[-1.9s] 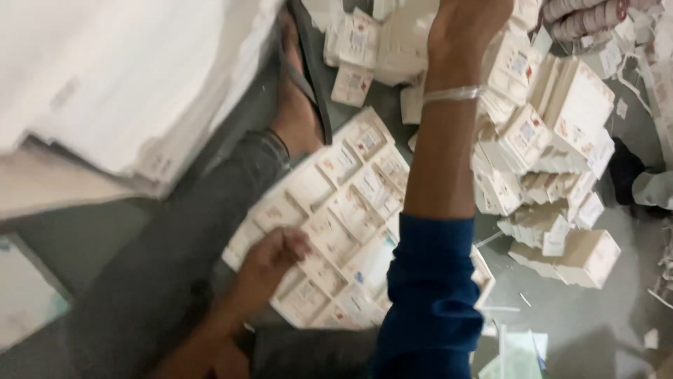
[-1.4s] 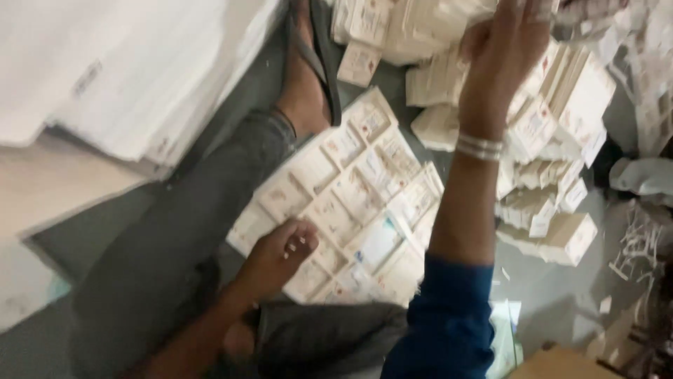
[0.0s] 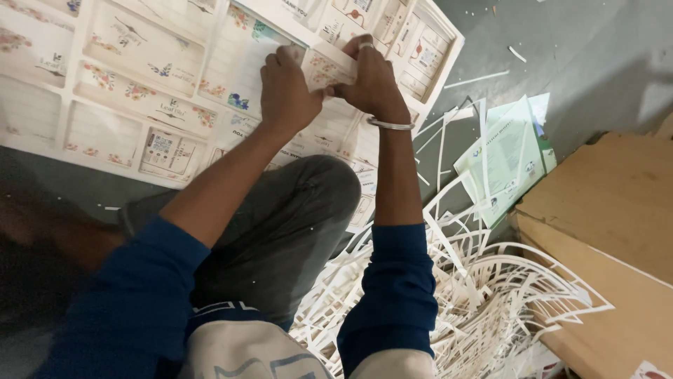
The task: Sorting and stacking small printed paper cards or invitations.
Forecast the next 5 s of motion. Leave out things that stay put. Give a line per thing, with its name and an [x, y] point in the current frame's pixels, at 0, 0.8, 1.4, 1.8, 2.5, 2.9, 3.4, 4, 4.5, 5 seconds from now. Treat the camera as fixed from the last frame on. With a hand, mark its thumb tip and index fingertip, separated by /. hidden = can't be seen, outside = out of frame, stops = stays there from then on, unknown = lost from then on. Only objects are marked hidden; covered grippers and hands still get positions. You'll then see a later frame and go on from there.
orange floral lined card stack: [328, 84] [337, 121] [497, 80] [396, 128] [399, 122] [398, 121] [418, 131] [397, 142] [403, 140] [397, 132]
large die-cut sheet frame stack: [210, 79] [216, 80] [224, 80] [249, 82] [282, 68] [282, 68] [291, 54] [297, 64] [294, 51] [304, 61]
left hand: [329, 90]/[293, 54] [321, 134]/[327, 112] [311, 39]/[319, 64] [366, 112]/[368, 94] [397, 118]/[367, 83] [395, 113]/[370, 79] [411, 124]/[409, 108] [396, 128]/[394, 118] [396, 130]/[395, 124] [395, 116]/[399, 115]
right hand: [327, 91]/[349, 57] [344, 70]/[350, 71] [394, 134]/[405, 129] [410, 138]/[427, 108] [405, 134]/[432, 100] [404, 133]/[433, 100] [482, 95]/[473, 92] [457, 88]/[444, 102] [464, 75]/[445, 85] [413, 144]/[447, 111]

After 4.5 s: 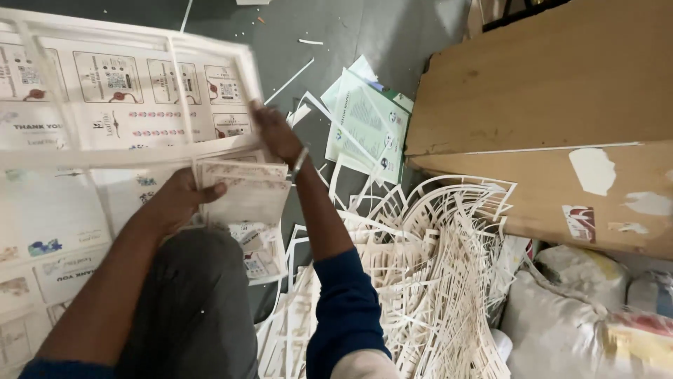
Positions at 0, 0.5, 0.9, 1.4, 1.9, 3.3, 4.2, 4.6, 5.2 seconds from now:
orange floral lined card stack: [244, 193] [226, 194] [242, 193] [235, 185] [16, 330] hidden hidden hidden hidden
large die-cut sheet frame stack: [84, 184] [81, 196] [73, 200] [67, 257] stops
left hand: [225, 192]/[229, 184] [215, 182]/[227, 175] [193, 146]/[204, 163] [159, 230]/[129, 181] [15, 347]/outside outside outside outside [18, 333]/outside
right hand: [256, 110]/[252, 124] [238, 199]/[245, 155] [267, 190]/[280, 171] [257, 191]/[269, 187] [86, 308]/[77, 266] unknown

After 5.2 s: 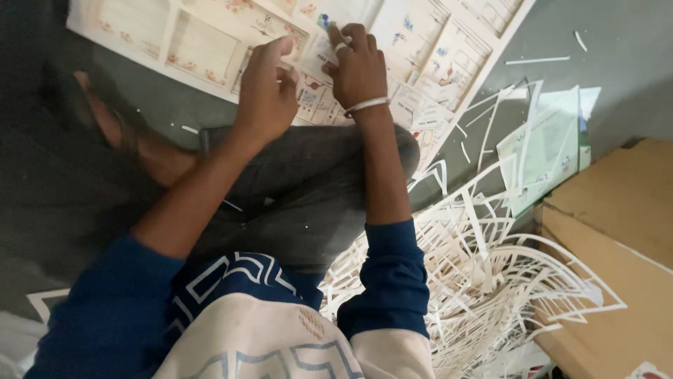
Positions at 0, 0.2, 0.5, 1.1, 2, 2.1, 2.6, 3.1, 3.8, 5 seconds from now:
small thank-you card stack: [318, 58] [318, 58] [318, 58] [331, 69] [354, 80] [386, 86] [372, 91] [368, 93] [364, 94] hidden
left hand: [287, 74]/[290, 40] [307, 75]/[300, 34] [313, 69]/[299, 38] [315, 30]/[311, 62] [322, 48]/[320, 72] [317, 44]/[320, 65] [343, 95]/[343, 69] [358, 82]/[345, 68] [356, 64]/[349, 87] [354, 60]/[354, 91]
right hand: [328, 65]/[334, 28] [326, 68]/[331, 25] [328, 67]/[337, 33] [334, 83]/[344, 44] [361, 81]/[354, 74] [398, 85]/[404, 74] [375, 99]/[374, 77] [375, 103]/[379, 65] [374, 101]/[355, 78] [379, 108]/[373, 101]

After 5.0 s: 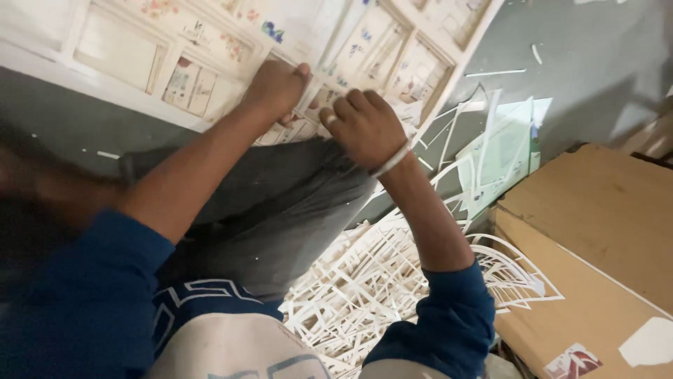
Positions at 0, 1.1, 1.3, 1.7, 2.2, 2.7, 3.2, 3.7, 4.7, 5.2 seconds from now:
large die-cut sheet frame stack: [258, 47] [354, 115] stops
small thank-you card stack: hidden [255, 153] [249, 158] [239, 165] [256, 134] [403, 49] hidden hidden hidden hidden
left hand: [310, 65]/[310, 98] [238, 96]/[278, 122] [243, 99]/[279, 115] [250, 114]/[257, 138] [246, 126]/[250, 113] [256, 76]/[257, 69] [242, 72]/[239, 72] [244, 60]/[241, 59] [343, 133]/[350, 116] [299, 136]/[299, 130]
right hand: [337, 119]/[331, 112] [247, 190]/[274, 123] [251, 183]/[267, 123] [268, 178]/[259, 142] [281, 157]/[289, 130] [400, 78]/[401, 65] outside unknown

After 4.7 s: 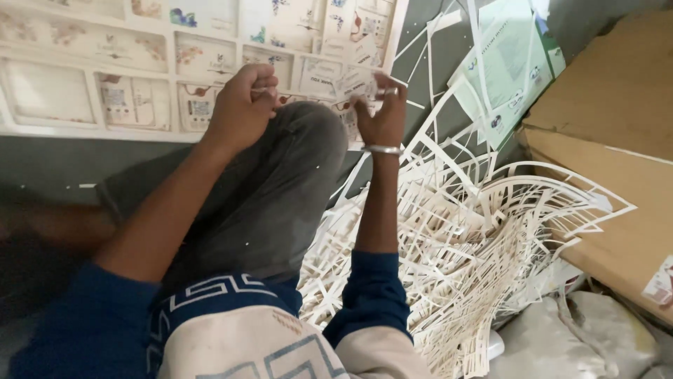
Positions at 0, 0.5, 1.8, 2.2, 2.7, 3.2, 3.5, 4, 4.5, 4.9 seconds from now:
bunch of loose thank-you cards: [352, 74] [352, 74] [370, 41] [309, 38] [301, 30] [300, 41] [306, 51] [313, 43] hidden hidden
left hand: [269, 90]/[272, 71] [217, 106]/[219, 101] [379, 18]/[372, 30] [331, 24]/[341, 26] [315, 31]/[320, 47] [327, 16]/[344, 29] [323, 49]/[333, 57] [312, 79]/[321, 76] outside [143, 83]/[149, 74]
right hand: [355, 97]/[376, 77] [347, 115]/[382, 89] [391, 39]/[402, 31] [361, 68]/[384, 57] [387, 87]/[397, 85] [342, 65]/[389, 11] [315, 80]/outside [324, 49]/outside outside outside

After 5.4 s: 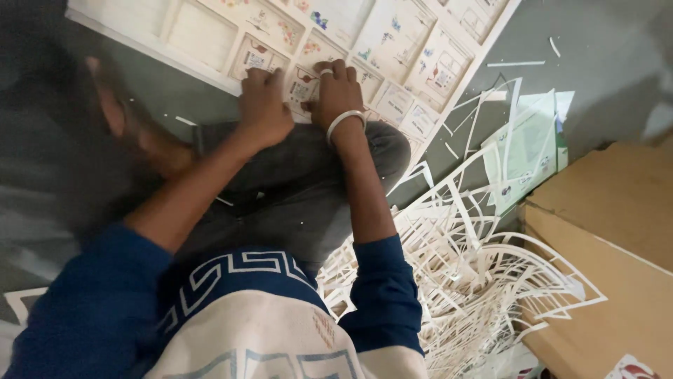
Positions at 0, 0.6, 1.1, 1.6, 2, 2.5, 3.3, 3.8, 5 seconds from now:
large die-cut sheet frame stack: [316, 47] [316, 47] [310, 39] [305, 25] [308, 28] [308, 33] [304, 56] stops
QR code card stack with red seal: [302, 89] [302, 89] [300, 84] [287, 84] [296, 89] [296, 88] [297, 128] [288, 135] [322, 144]
left hand: [283, 105]/[280, 69] [299, 85]/[282, 75] [284, 59]/[277, 60] [277, 52]/[280, 67] [282, 53]/[281, 66] [281, 55]/[280, 59] [282, 70]/[288, 59] [284, 125]/[308, 119] [288, 126]/[313, 122]
right hand: [306, 104]/[318, 73] [307, 113]/[321, 77] [289, 98]/[304, 53] [291, 91]/[305, 58] [299, 92]/[310, 79] [296, 87]/[312, 70] [295, 133]/[306, 101] [303, 147]/[347, 103] [344, 148]/[344, 135]

